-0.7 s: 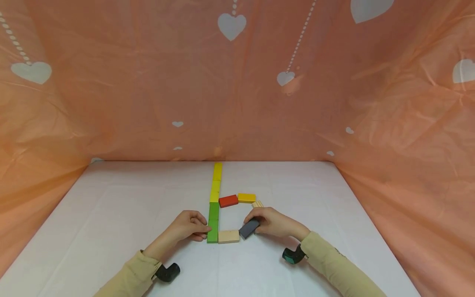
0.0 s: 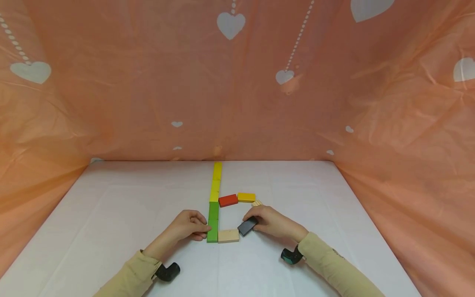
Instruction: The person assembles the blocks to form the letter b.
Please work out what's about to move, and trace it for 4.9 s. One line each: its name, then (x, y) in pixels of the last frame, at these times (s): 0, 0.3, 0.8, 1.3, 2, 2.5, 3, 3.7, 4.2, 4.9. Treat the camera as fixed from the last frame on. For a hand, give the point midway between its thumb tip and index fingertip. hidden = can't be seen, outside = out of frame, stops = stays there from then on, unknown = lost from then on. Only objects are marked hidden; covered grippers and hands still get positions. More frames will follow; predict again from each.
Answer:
right hand: (245, 225) (245, 224) (259, 210) (253, 208) (253, 201) (254, 204) (256, 212) (254, 210) (248, 225) (249, 227)

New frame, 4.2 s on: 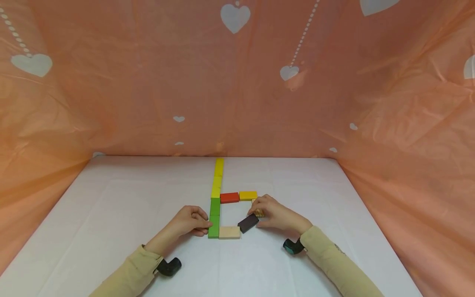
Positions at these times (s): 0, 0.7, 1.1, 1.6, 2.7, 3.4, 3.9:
right hand: (249, 222) (250, 223) (251, 221) (257, 210) (255, 202) (246, 196) (244, 196)

